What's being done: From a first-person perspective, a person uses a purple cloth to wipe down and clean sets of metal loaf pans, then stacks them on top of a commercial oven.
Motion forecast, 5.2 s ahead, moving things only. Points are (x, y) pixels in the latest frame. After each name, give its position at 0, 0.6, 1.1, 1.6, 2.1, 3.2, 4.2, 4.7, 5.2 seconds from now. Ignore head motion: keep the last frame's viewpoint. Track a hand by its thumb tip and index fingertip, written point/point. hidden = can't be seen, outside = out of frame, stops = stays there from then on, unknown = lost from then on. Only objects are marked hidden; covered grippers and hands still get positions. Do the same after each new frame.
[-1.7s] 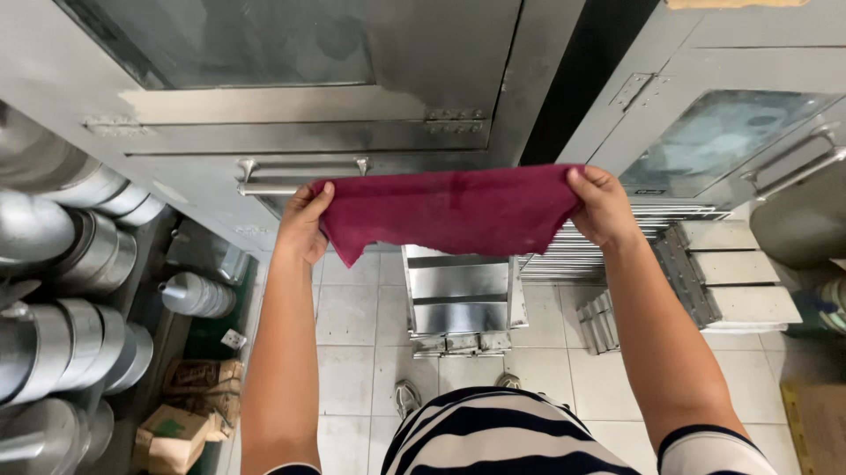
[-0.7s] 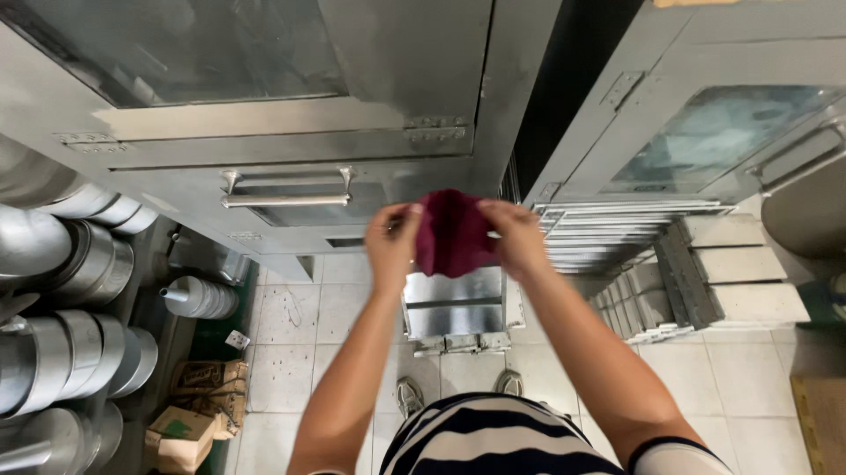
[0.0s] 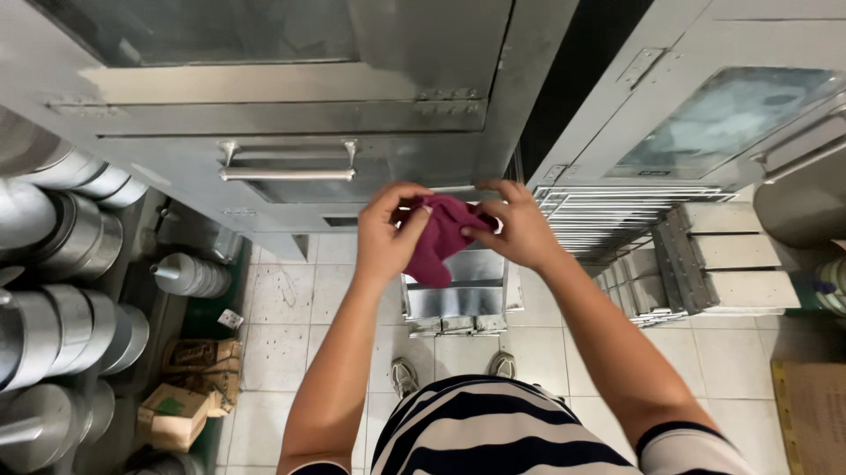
purple cloth: (439, 235) (461, 237) (479, 214) (508, 236) (654, 343) (636, 295) (468, 220) (473, 235) (478, 261)
metal triple loaf pan set: (456, 280) (456, 280) (456, 280) (456, 280) (465, 247) (476, 260) (452, 265) stops
left hand: (427, 214)/(428, 198) (411, 227)/(415, 214) (427, 209)/(431, 196) (469, 204)/(465, 183) (446, 239)/(436, 214) (474, 277)/(435, 240) (454, 261)/(421, 235) (450, 259)/(421, 232) (446, 263)/(418, 235)
right hand: (470, 238)/(478, 221) (520, 235)/(525, 223) (539, 213)/(540, 202) (524, 243)/(528, 231) (669, 347)/(670, 344) (650, 294)/(655, 297) (470, 233)/(461, 232) (472, 242)/(469, 253) (475, 280)/(472, 261)

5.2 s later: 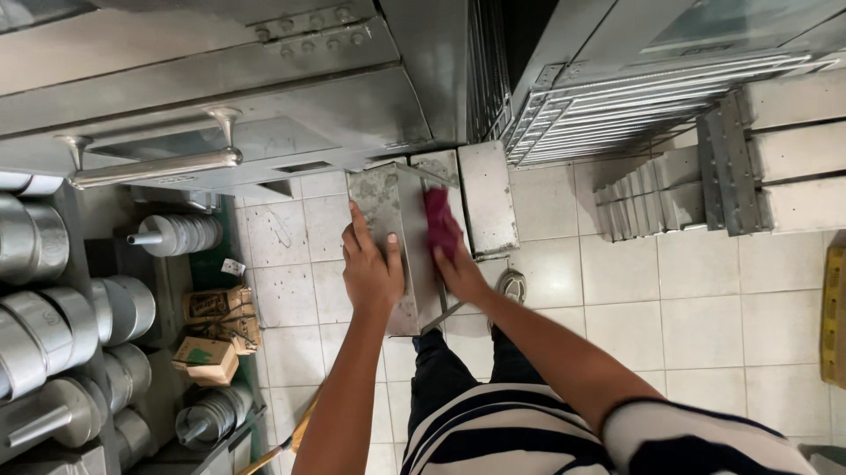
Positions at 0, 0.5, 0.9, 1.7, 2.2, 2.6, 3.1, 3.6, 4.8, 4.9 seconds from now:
purple cloth: (442, 224) (456, 239) (452, 220) (478, 268) (466, 250) (444, 173) (423, 166) (478, 189) (499, 230) (515, 240)
metal triple loaf pan set: (400, 245) (406, 247) (411, 247) (410, 253) (407, 252) (403, 251) (412, 258) (428, 238) (428, 263) (429, 262)
left hand: (393, 244)/(351, 213) (395, 244)/(351, 213) (396, 246)/(354, 214) (388, 252)/(345, 222) (399, 253)/(347, 220) (407, 257)/(346, 219) (423, 271)/(357, 224) (424, 298)/(399, 213) (441, 301)/(438, 231) (441, 302)/(439, 232)
right hand: (438, 252)/(436, 224) (454, 252)/(456, 248) (460, 203)/(452, 217) (496, 254)/(483, 266) (453, 247)/(466, 249) (441, 179)/(446, 191) (432, 167)/(432, 181) (493, 197)/(485, 225) (508, 231)/(499, 248) (530, 237)/(516, 247)

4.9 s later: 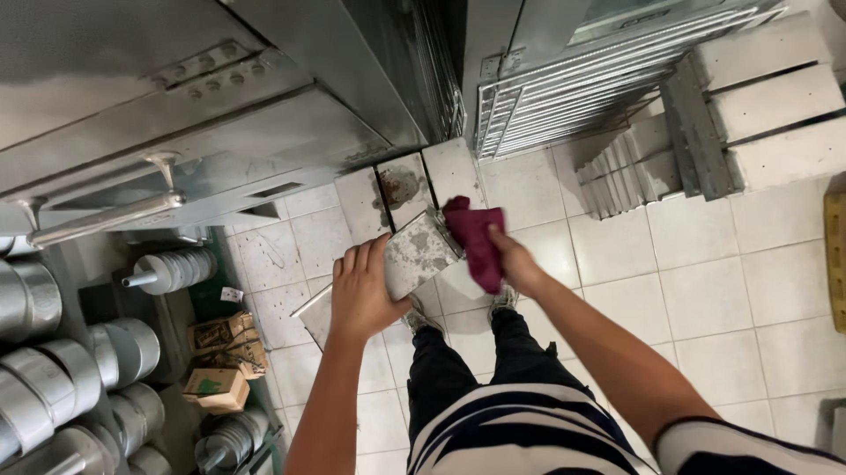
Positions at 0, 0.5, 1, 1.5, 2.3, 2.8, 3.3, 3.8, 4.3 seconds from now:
purple cloth: (477, 237) (487, 232) (390, 244) (353, 223) (363, 221) (427, 283) (414, 245) (433, 270) (441, 249)
metal triple loaf pan set: (387, 273) (392, 264) (372, 279) (371, 281) (358, 268) (365, 276) (372, 278) (372, 276) (381, 281)
left hand: (402, 311)/(390, 243) (372, 302)/(412, 280) (348, 319)/(311, 249) (334, 276)/(315, 261) (319, 272)/(304, 259) (324, 274)/(304, 260) (326, 277)/(305, 261) (331, 278)/(308, 264) (388, 286)/(332, 271)
right hand: (489, 233)/(481, 244) (492, 237)/(483, 258) (400, 280)/(388, 276) (370, 271)/(352, 250) (363, 261)/(366, 251) (449, 331)/(435, 311) (394, 237)/(411, 251) (426, 278)/(436, 281) (459, 247)/(457, 238)

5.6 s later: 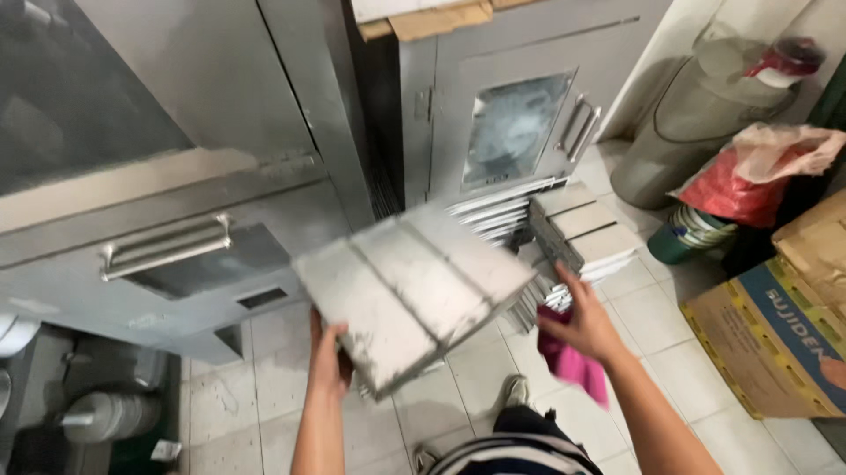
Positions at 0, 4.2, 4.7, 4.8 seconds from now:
purple cloth: (570, 354) outside (642, 137) (642, 177)
metal triple loaf pan set: (410, 293) outside outside hidden
left hand: (347, 318)/(319, 300) outside unknown
right hand: (541, 329)/(561, 272) outside unknown

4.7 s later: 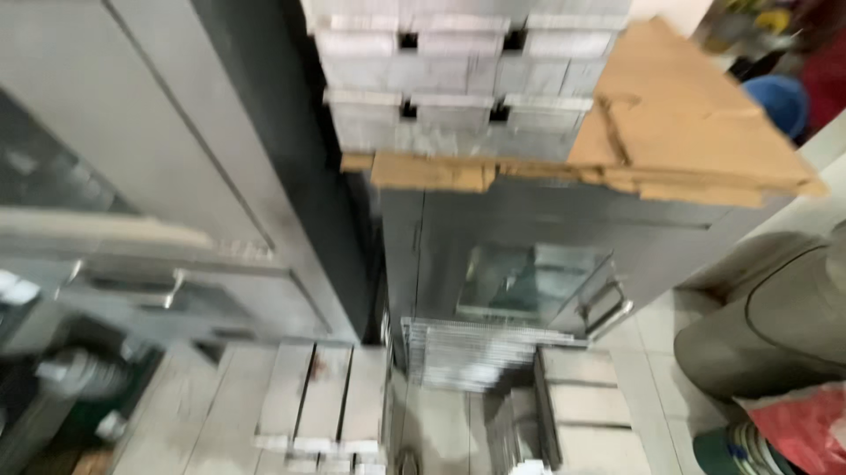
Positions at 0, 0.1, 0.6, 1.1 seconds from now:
purple cloth: (637, 404) (629, 448) outside outside

